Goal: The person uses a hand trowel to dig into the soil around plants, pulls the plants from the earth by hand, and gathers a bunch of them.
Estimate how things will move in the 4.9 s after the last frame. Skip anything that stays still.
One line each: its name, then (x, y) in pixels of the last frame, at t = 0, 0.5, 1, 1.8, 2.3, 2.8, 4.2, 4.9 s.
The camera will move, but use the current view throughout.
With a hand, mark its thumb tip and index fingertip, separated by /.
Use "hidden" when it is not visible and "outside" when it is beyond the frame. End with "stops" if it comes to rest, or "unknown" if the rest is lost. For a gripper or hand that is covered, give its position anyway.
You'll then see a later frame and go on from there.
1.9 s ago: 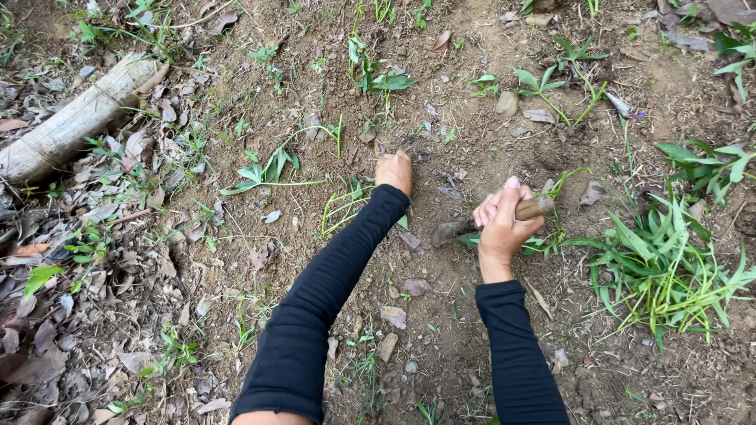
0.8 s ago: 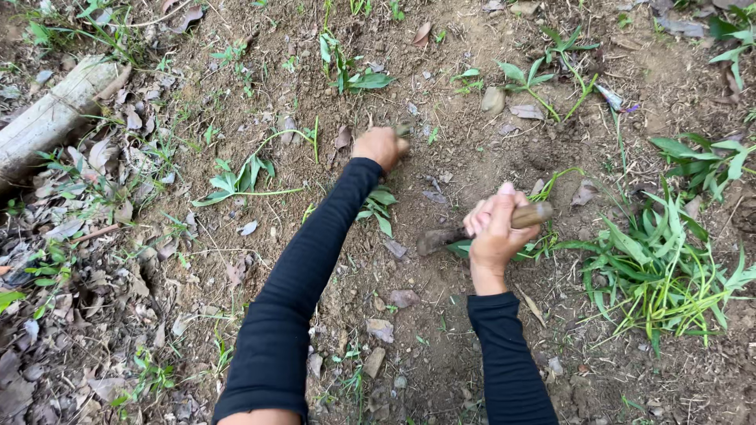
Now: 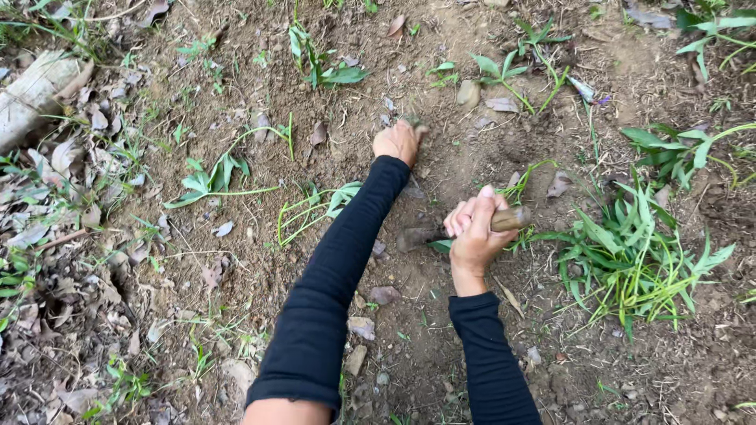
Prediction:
wooden-handled hand trowel: (465, 228) (482, 267) (420, 278) (378, 278) (362, 260) (326, 271) (303, 269) (315, 263)
left hand: (420, 127)/(401, 133) (392, 243)/(382, 252) (306, 305)/(305, 294) (304, 296)/(292, 272) (286, 290)/(264, 259) (286, 276)/(268, 261) (285, 268)/(270, 253) (288, 277)/(273, 263)
right hand: (488, 189)/(480, 216) (522, 236)/(507, 262) (457, 237)/(449, 264) (432, 250)/(414, 272) (388, 222)/(383, 238) (348, 235)/(344, 254) (309, 235)/(310, 257) (339, 231)/(340, 236)

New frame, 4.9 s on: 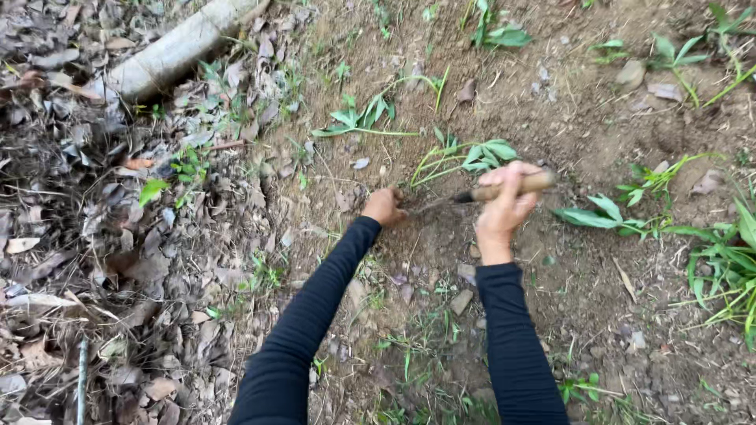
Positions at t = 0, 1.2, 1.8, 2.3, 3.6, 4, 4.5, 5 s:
wooden-handled hand trowel: (482, 194) (525, 205) (501, 211) (514, 191) (480, 209) (494, 206) (508, 191) (740, 168)
left hand: (403, 215)/(392, 200) (412, 210)/(401, 187) (424, 231)/(405, 200) (416, 216)/(406, 192) (417, 221)/(406, 204) (379, 197)/(382, 193) (398, 201)/(397, 198) (438, 241)/(442, 233)
right hand: (515, 167)/(513, 173) (577, 170)/(555, 198) (551, 180)/(536, 206) (553, 160)/(542, 186) (526, 169)/(525, 185) (537, 170)/(529, 190) (561, 157)/(546, 178) outside

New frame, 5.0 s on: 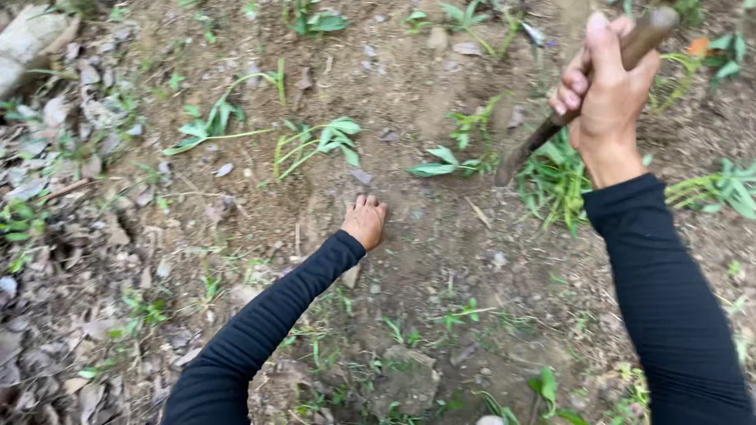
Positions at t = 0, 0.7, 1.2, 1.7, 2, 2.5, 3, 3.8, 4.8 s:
wooden-handled hand trowel: (579, 104) (686, 212) outside (732, 240) (639, 234) (673, 261) (628, 234) (637, 223) (611, 213)
bunch of leafy green plant cuttings: (558, 177) (558, 177) (685, 189) (734, 211) stops
left hand: (376, 221)/(379, 213) (497, 247)/(498, 241) (624, 234)/(623, 216) (507, 243)/(506, 237) (516, 249)/(520, 238) (531, 236)/(529, 221) (520, 272)/(516, 250) (542, 280)/(531, 255) (541, 284)/(532, 260)
right hand: (591, 28)/(595, 62) (715, 164)/(715, 185) outside outside (688, 202)/(674, 222) (708, 229)/(685, 252) (658, 202)/(645, 225) (638, 193)/(637, 200) (620, 179)/(617, 199)

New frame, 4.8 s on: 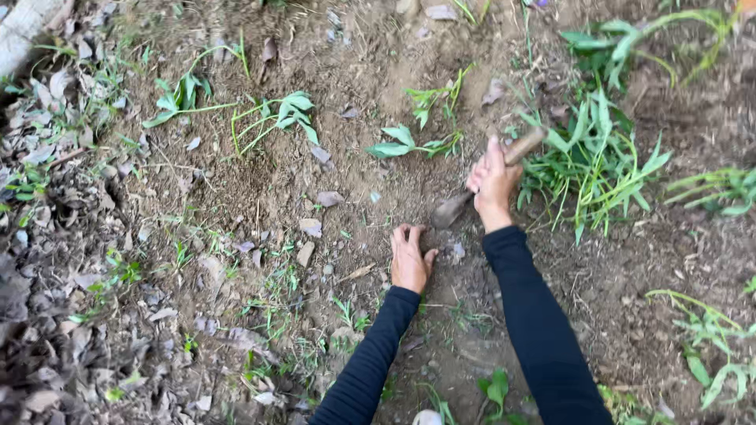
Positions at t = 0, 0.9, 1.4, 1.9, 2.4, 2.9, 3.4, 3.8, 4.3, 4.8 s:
wooden-handled hand trowel: (487, 178) (491, 189) (485, 208) (488, 190) (495, 183) (481, 191) (479, 179) (484, 168) (512, 183) (483, 225)
right hand: (491, 142)/(492, 164) (500, 150)/(500, 172) (477, 178)/(479, 200) (504, 147)/(503, 169) (495, 149)/(493, 164) (476, 159)/(480, 178) (479, 146)/(481, 171) (497, 127)/(494, 150) (512, 148)/(508, 174) (483, 205)/(479, 214)

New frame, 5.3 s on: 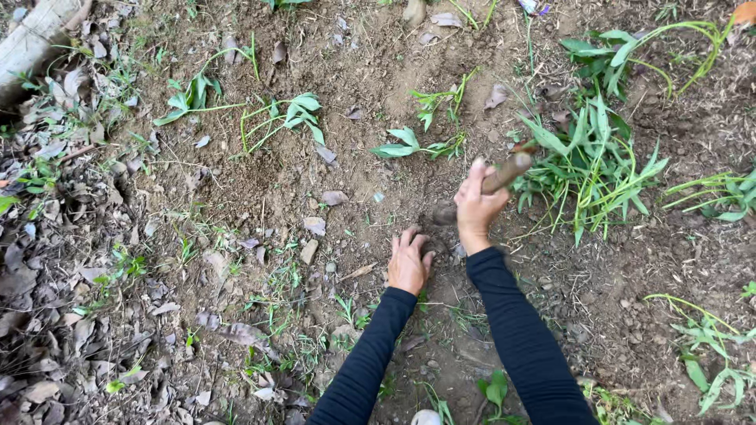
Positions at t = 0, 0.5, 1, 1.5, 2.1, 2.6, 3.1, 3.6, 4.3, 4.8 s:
wooden-handled hand trowel: (480, 190) (487, 181) (477, 169) (458, 180) (460, 204) (459, 154) (475, 212) (470, 211) (477, 200) (472, 199)
left hand: (430, 255)/(426, 238) (429, 259)/(425, 244) (426, 253)/(419, 240) (427, 253)/(418, 239) (426, 252)/(416, 229) (423, 253)/(419, 240) (423, 252)/(420, 239) (409, 253)/(399, 244) (412, 254)/(404, 239) (412, 256)/(403, 236)
right hand: (485, 155)/(483, 174) (478, 151)/(479, 177) (477, 147)/(476, 169) (464, 142)/(464, 160) (447, 178)/(454, 199) (452, 129)/(456, 150) (470, 184)/(469, 206) (466, 183)/(469, 199) (478, 170)/(479, 190) (468, 170)/(472, 186)

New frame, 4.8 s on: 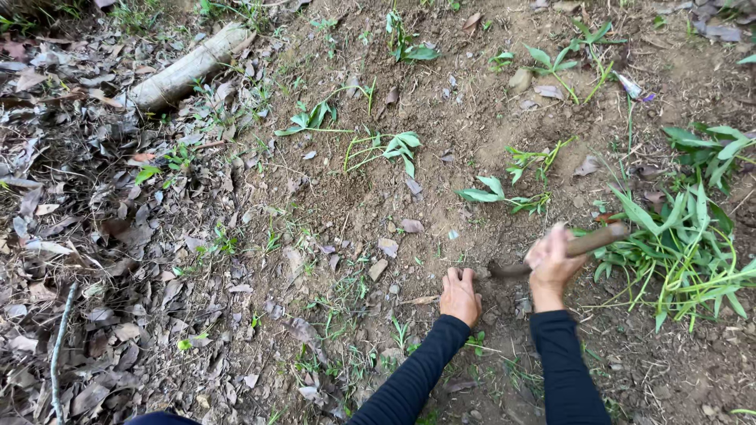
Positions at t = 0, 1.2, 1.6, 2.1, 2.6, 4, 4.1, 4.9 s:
wooden-handled hand trowel: (555, 253) (562, 248) (553, 256) (556, 263) (567, 249) (544, 270) (553, 266) (554, 244)
left hand: (477, 296)/(472, 275) (481, 300)/(483, 269) (480, 304)/(486, 274) (483, 307)/(482, 272) (482, 305)/(480, 274) (488, 304)/(486, 275) (489, 303)/(486, 276) (496, 302)/(488, 282)
right hand: (556, 225)/(557, 241) (564, 222)/(563, 237) (557, 225)/(556, 238) (558, 239)/(556, 257) (571, 222)/(568, 233) (537, 247)/(536, 261) (546, 241)/(549, 258) (558, 217)/(552, 230)

